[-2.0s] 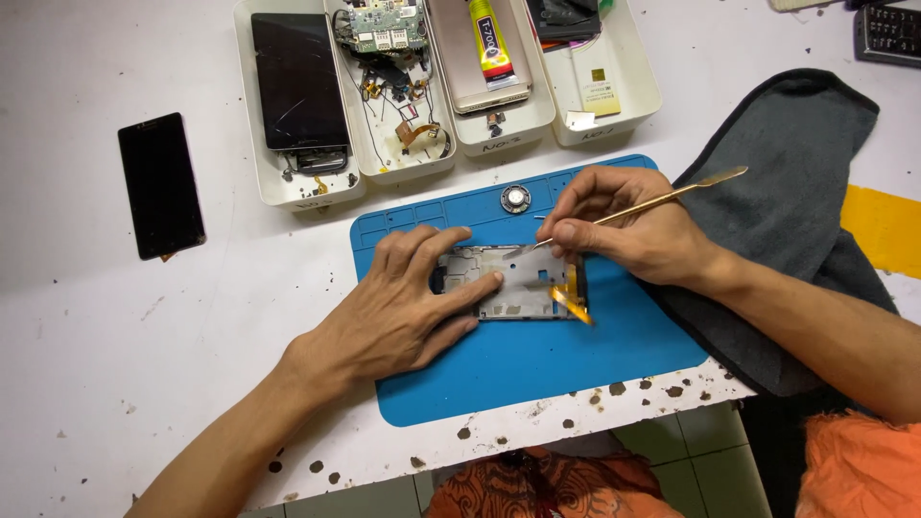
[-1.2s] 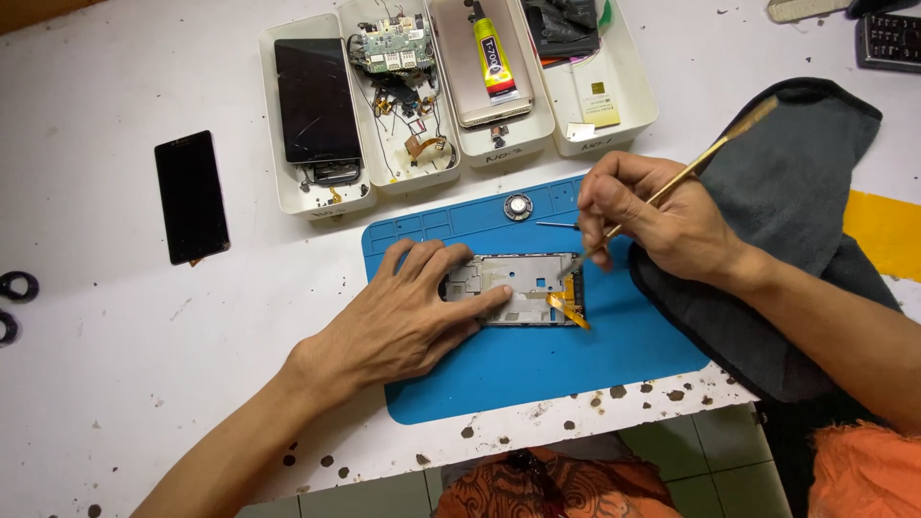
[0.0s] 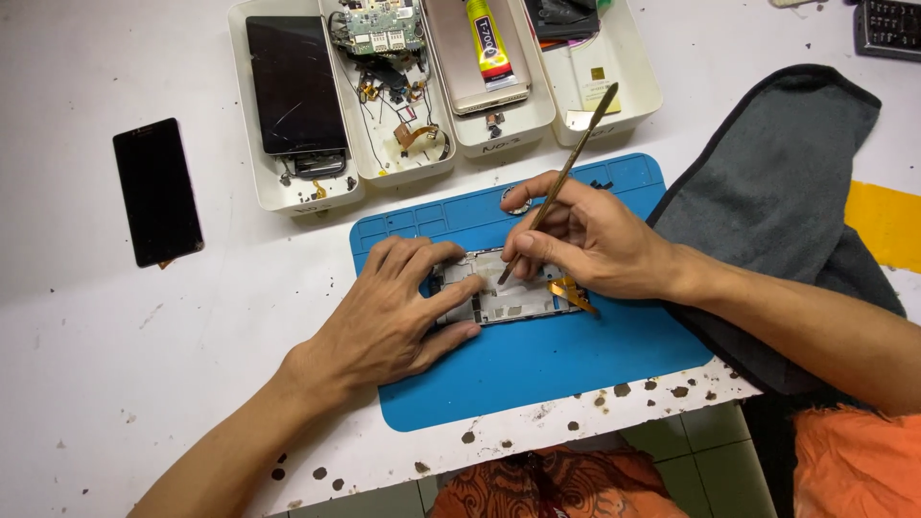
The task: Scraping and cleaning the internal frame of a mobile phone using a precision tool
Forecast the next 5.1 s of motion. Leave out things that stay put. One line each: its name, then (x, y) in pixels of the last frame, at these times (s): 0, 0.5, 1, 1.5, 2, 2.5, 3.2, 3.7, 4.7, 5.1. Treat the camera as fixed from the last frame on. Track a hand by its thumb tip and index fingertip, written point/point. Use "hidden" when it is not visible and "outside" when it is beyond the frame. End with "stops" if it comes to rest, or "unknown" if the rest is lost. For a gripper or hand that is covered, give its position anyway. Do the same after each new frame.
gold metal spudger tool: (558, 184) (531, 183) (520, 185) (511, 187) (523, 173) (510, 186) (510, 185) (516, 182) (676, 144) (638, 230)
left hand: (478, 324)/(486, 278) (482, 324)/(478, 269) (482, 324)/(476, 271) (482, 324)/(476, 269) (482, 324)/(476, 271) (481, 323)/(475, 273) (481, 322)/(475, 273) (481, 324)/(475, 272) (438, 280)/(440, 274) (471, 339)/(467, 262)
right hand: (518, 241)/(500, 208) (513, 237)/(496, 205) (503, 237)/(489, 214) (500, 238)/(485, 224) (507, 222)/(494, 212) (498, 238)/(491, 233) (501, 235)/(491, 230) (501, 229)/(491, 222) (588, 214)/(588, 190) (559, 256)/(535, 254)

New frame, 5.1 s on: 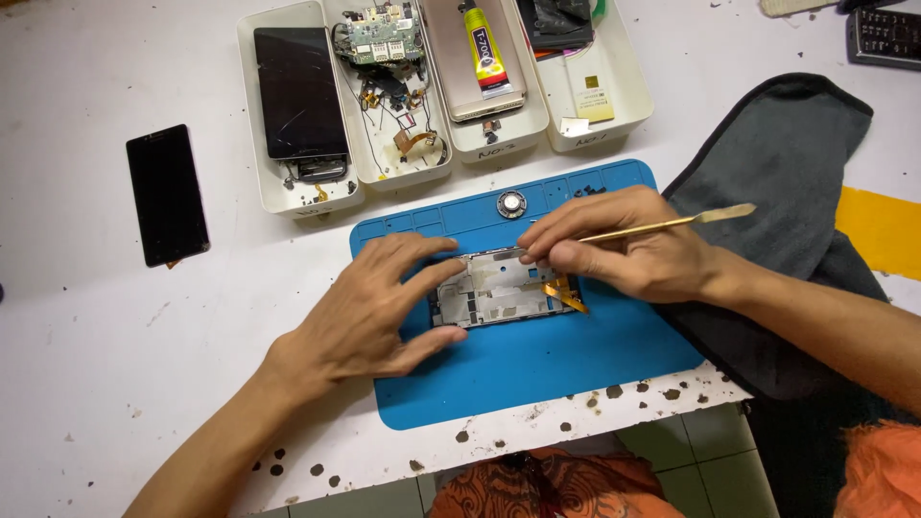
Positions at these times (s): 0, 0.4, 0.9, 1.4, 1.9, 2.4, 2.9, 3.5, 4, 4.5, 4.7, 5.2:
gold metal spudger tool: (627, 233) (611, 262) (606, 267) (605, 264) (606, 271) (608, 273) (607, 275) (607, 274) (609, 267) (604, 269) (607, 267) (603, 277)
right hand: (552, 258)/(529, 256) (537, 284)/(525, 275) (537, 289)/(521, 281) (534, 289)/(518, 277) (537, 298)/(526, 288) (538, 302)/(527, 289) (536, 303)/(523, 290) (536, 300)/(525, 287) (536, 294)/(523, 281) (536, 297)/(523, 281) (535, 293)/(524, 280) (534, 306)/(518, 288)

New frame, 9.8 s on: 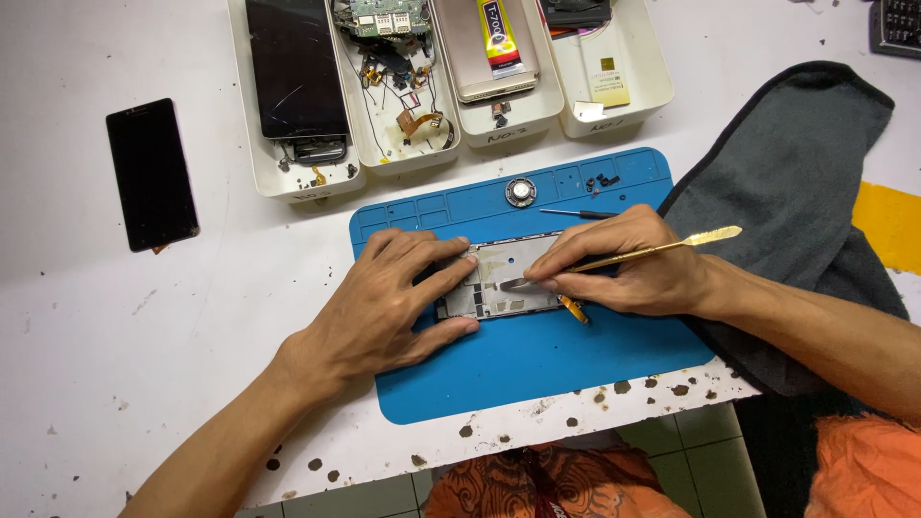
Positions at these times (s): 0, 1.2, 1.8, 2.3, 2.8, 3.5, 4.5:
gold metal spudger tool: (622, 258) (622, 258) (621, 260) (621, 262) (620, 261) (616, 269) (682, 156)
left hand: (477, 325)/(475, 261) (478, 325)/(476, 262) (478, 327)/(476, 263) (478, 327)/(476, 260) (477, 326)/(475, 261) (478, 325)/(474, 262) (478, 320)/(494, 276)
right hand: (547, 285)/(531, 274) (544, 285)/(531, 274) (546, 287)/(532, 276) (547, 290)/(534, 273) (545, 290)/(531, 276) (542, 298)/(529, 279) (630, 168)/(601, 189)

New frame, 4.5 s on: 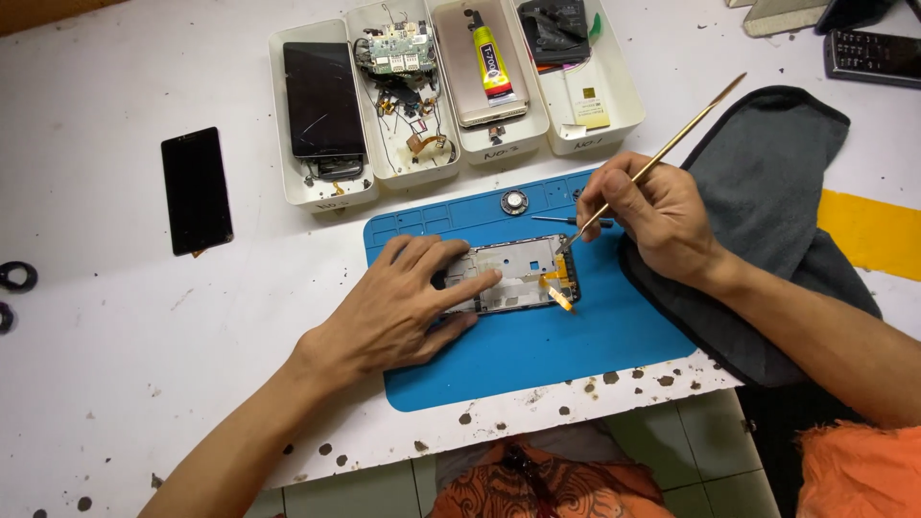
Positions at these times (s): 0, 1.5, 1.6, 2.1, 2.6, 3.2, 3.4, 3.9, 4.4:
gold metal spudger tool: (651, 164) (656, 152) (656, 153) (660, 195) (626, 237) (609, 290) (597, 256) (586, 249) (587, 254)
left hand: (477, 315)/(491, 274) (484, 338)/(494, 287) (477, 318)/(491, 282) (486, 272)/(487, 228) (502, 269)/(504, 279) (522, 304)/(484, 307) (496, 285)/(467, 285) (477, 320)/(477, 256) (480, 322)/(476, 254)
right hand: (606, 175)/(584, 196) (602, 176)/(589, 200) (602, 175)/(588, 197) (614, 195)/(570, 221) (584, 242)/(557, 250) (561, 317)/(536, 279) (563, 276)/(529, 260) (548, 286)/(502, 270) (535, 293)/(503, 273)

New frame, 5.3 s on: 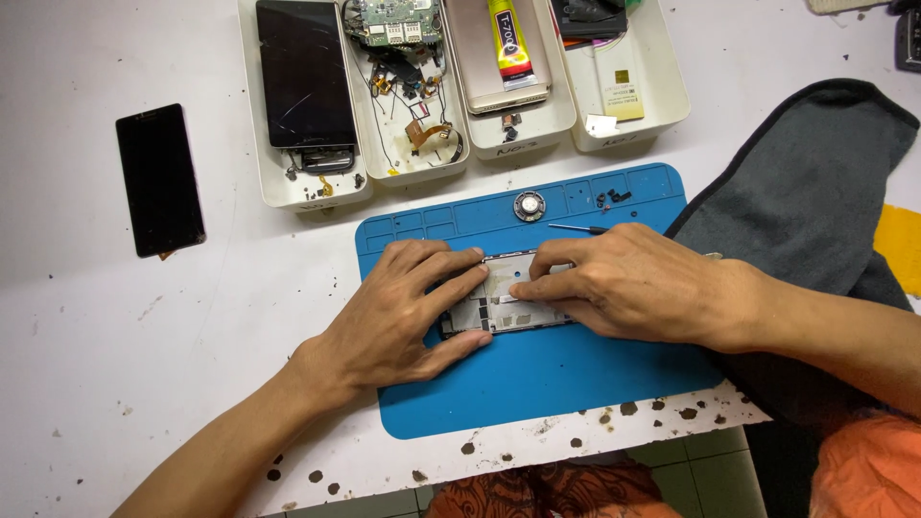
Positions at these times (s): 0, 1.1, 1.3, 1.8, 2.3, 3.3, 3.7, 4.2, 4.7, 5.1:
gold metal spudger tool: (610, 278) (612, 278) (609, 279) (612, 278) (610, 281) (642, 251) (683, 312) (621, 252) (630, 281) (628, 284)
left hand: (491, 340)/(488, 272) (490, 341)/(487, 271) (491, 339)/(488, 272) (490, 340)/(487, 271) (490, 341)/(487, 271) (490, 338)/(501, 284) (491, 339)/(494, 293) (492, 342)/(489, 271) stops
right hand: (552, 303)/(513, 292) (544, 305)/(514, 294) (543, 300)/(512, 296) (541, 302)/(510, 296) (536, 301)/(509, 292) (590, 223)/(554, 247) (601, 325)/(565, 265) (533, 284)/(530, 282) (542, 296)/(530, 285) (542, 302)/(535, 297)

